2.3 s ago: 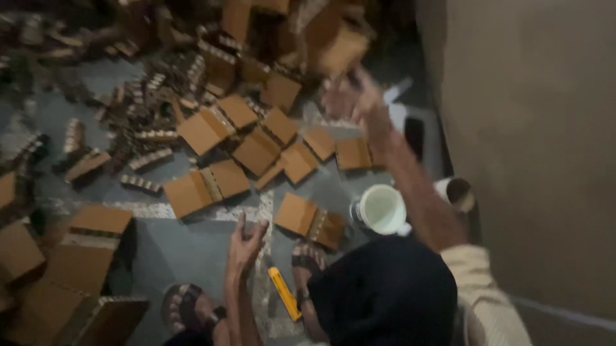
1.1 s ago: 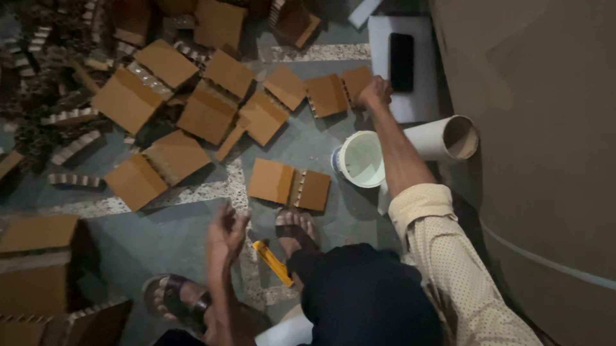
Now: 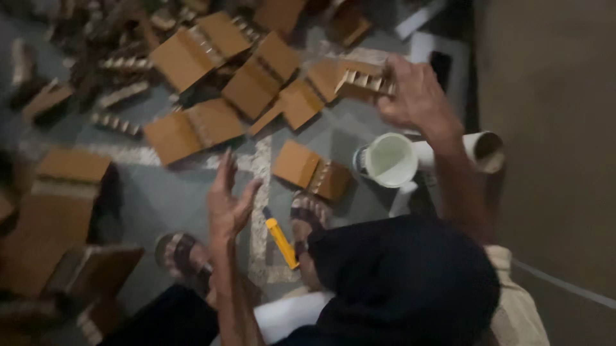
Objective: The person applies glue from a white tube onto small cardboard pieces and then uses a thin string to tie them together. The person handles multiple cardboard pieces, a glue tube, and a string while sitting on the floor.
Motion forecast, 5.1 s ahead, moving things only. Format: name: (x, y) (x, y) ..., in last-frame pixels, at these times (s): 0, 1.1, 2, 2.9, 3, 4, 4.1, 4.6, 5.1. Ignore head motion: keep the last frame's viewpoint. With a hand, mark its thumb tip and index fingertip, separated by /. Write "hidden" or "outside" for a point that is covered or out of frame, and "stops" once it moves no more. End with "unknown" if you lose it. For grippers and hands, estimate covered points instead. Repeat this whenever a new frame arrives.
folded honeycomb cardboard piece: (364, 82) (249, 190) (245, 195) (243, 200) (243, 200) (243, 199) (243, 200) (245, 199) (267, 192)
long white tube: (464, 154) (464, 154) (464, 154) (450, 175) (453, 178) (438, 103) (429, 101) (419, 100) (374, 109)
left hand: (263, 181)/(229, 149) (253, 193)/(227, 184) (246, 198)/(220, 196) (251, 201)/(225, 197) (252, 201)/(225, 198) (252, 201)/(227, 197) (251, 201)/(227, 198) (252, 204)/(224, 197) (270, 137)/(278, 124)
right hand: (385, 99)/(386, 76) (267, 205)/(261, 187) (458, 176)/(449, 165) (467, 198)/(466, 194) (469, 195)/(467, 191) (459, 135)/(455, 132) (455, 132)/(451, 130) (441, 129)/(438, 127) (390, 150)/(384, 147)

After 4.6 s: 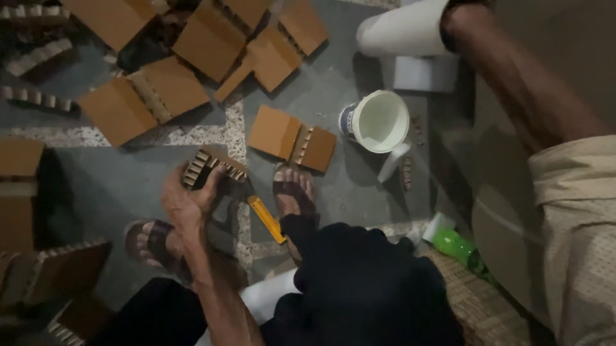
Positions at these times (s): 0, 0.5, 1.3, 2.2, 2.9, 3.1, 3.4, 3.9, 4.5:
folded honeycomb cardboard piece: (212, 164) (196, 171) stops
long white tube: (414, 29) (346, 58) (247, 59) (203, 67) (212, 95) (209, 96) (279, 68) (373, 29) (371, 23)
bunch of colored rubber bands: hidden hidden hidden (355, 137) (302, 95) (295, 99) (291, 97) (285, 92) (285, 92)
left hand: (220, 171)/(187, 166) (211, 101)/(226, 76) (154, 56)/(189, 31) (121, 77)/(137, 53) (126, 95)/(126, 80) (124, 93)/(128, 77) (185, 67)/(204, 50) (191, 98)/(149, 84) (161, 166)/(132, 157)
right hand: (437, 58)/(433, 55) (374, 94)/(368, 90) (316, 97)/(309, 90) (375, 153)/(356, 140) (304, 108)/(300, 100) (306, 110)/(297, 101) (332, 138)/(378, 37) (418, 59)/(431, 29) (289, 102)/(274, 92)

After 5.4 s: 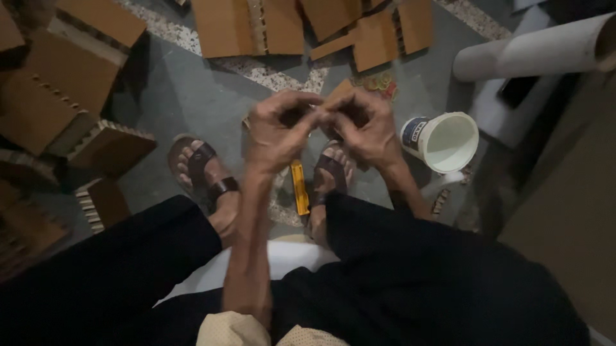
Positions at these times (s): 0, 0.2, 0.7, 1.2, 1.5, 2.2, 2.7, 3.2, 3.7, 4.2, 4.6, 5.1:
folded honeycomb cardboard piece: (286, 116) (286, 116) (286, 116) (286, 116) (277, 110) (288, 86) (318, 127) outside hidden hidden hidden hidden
folded honeycomb cardboard piece: (250, 27) (250, 27) (250, 27) (250, 27) (250, 27) (250, 27) (250, 27) (275, 50) (290, 42) (268, 70) (265, 79) (266, 78)
thin rubber band: (320, 109) (309, 111) (287, 131) (277, 148) (278, 121) (284, 102) hidden hidden hidden hidden hidden hidden
left hand: (325, 117)/(320, 99) (299, 120)/(291, 100) (240, 117)/(257, 112) (239, 140)/(251, 93) (253, 120)/(251, 107) (271, 105)/(255, 88) (241, 43)/outside (238, 26)/(227, 15) (241, 49)/(252, 28) (241, 75)/(237, 57) (284, 89)/(238, 67) (281, 86)/(230, 68)
right hand: (332, 113)/(337, 109) (324, 107)/(330, 96) (325, 118)/(318, 116) (308, 152)/(298, 90) (298, 150)/(304, 106) (300, 99)/(305, 92) (337, 116)/(342, 92) (431, 5)/outside (338, 60)/(338, 27) (297, 106)/(295, 96) (360, 90)/(359, 73) (387, 68)/(388, 63)

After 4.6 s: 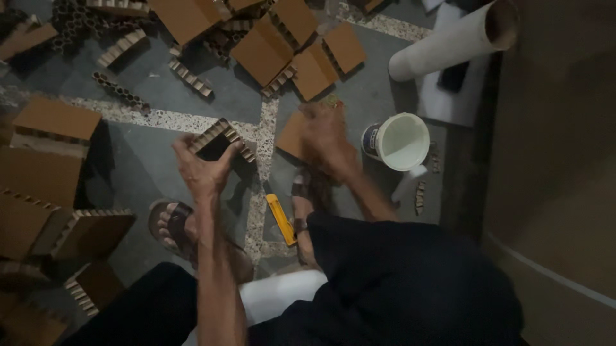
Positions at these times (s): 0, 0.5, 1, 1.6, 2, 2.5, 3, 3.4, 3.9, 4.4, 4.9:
folded honeycomb cardboard piece: (221, 137) (220, 137) (217, 141) (229, 138) (238, 126) (238, 126) (250, 125) (227, 144) (226, 152) (226, 152) (226, 142)
thin rubber band: hidden hidden (329, 97) (242, 149) (237, 156) (259, 141) (252, 126) (237, 167) (220, 185) (237, 179) (236, 157)
left hand: (238, 145)/(191, 137) (235, 143)/(183, 140) (234, 143)/(179, 142) (251, 160)/(224, 138) (234, 160)/(229, 155) (220, 124)/(210, 102) (230, 121)/(210, 97) (218, 159)/(195, 145) (185, 196)/(148, 146) (211, 184)/(193, 144) (203, 152)/(182, 134)
right hand: (310, 125)/(306, 110) (331, 97)/(331, 93) (330, 95)/(330, 86) (243, 151)/(235, 137) (246, 155)/(240, 142) (285, 138)/(281, 106) (258, 126)/(272, 105) (250, 160)/(243, 123) (250, 180)/(234, 118) (270, 177)/(245, 130) (262, 148)/(260, 130)

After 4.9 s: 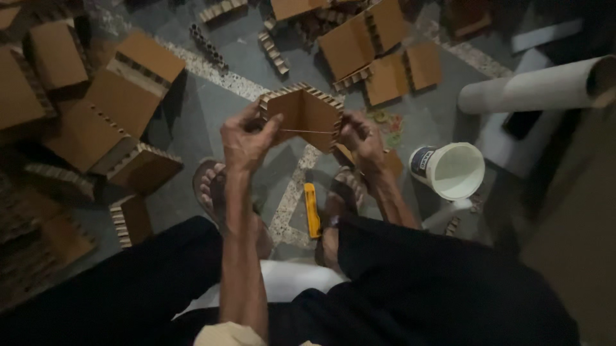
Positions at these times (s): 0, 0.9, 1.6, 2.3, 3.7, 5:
folded honeycomb cardboard piece: (302, 115) (324, 117) (312, 121) (345, 120) hidden hidden
folded honeycomb cardboard piece: (362, 37) (362, 37) (362, 37) (362, 37) (366, 21) (287, 131)
thin rubber band: (306, 132) (322, 131) (315, 129) hidden hidden hidden
left hand: (280, 118)/(263, 96) (310, 133)/(307, 124) (298, 134)/(291, 126) (286, 106)/(261, 104) (317, 123)/(298, 111) (291, 135)/(263, 116)
right hand: (335, 130)/(333, 113) (336, 128)/(343, 118) (336, 137)/(337, 129) (373, 112)/(374, 119) (386, 16)/outside (306, 160)/(305, 132)

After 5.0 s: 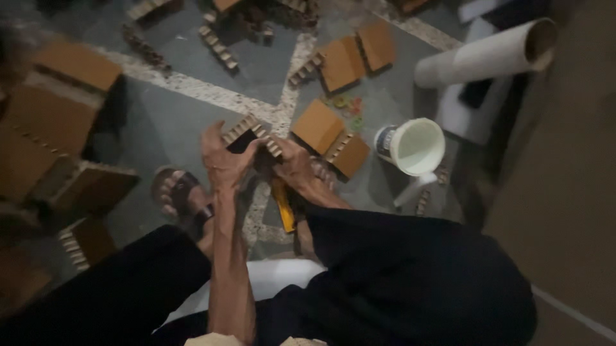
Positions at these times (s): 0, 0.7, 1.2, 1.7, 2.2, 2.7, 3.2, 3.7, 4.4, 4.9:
folded honeycomb cardboard piece: (252, 135) (250, 134) (253, 132) (247, 137) (251, 136) (252, 135) (266, 125) (273, 113) (337, 31) hidden
thin rubber band: hidden hidden (343, 103) (275, 136) (254, 153) (253, 166) (267, 133) (273, 115) hidden hidden
left hand: (255, 139)/(223, 122) (263, 140)/(224, 123) (264, 138)/(227, 119) (255, 139)/(207, 112) (223, 140)/(227, 129) (223, 164)/(224, 130) (240, 127)/(235, 120) (263, 124)/(258, 113) (259, 121)/(239, 108) outside
right hand: (276, 162)/(271, 133) (339, 100)/(343, 94) (346, 100)/(346, 98) (279, 138)/(279, 132) (290, 138)/(284, 135) (285, 164)/(267, 114) (285, 142)/(295, 122) (285, 115)/(299, 121) (357, 36)/(354, 37) (294, 137)/(289, 126)

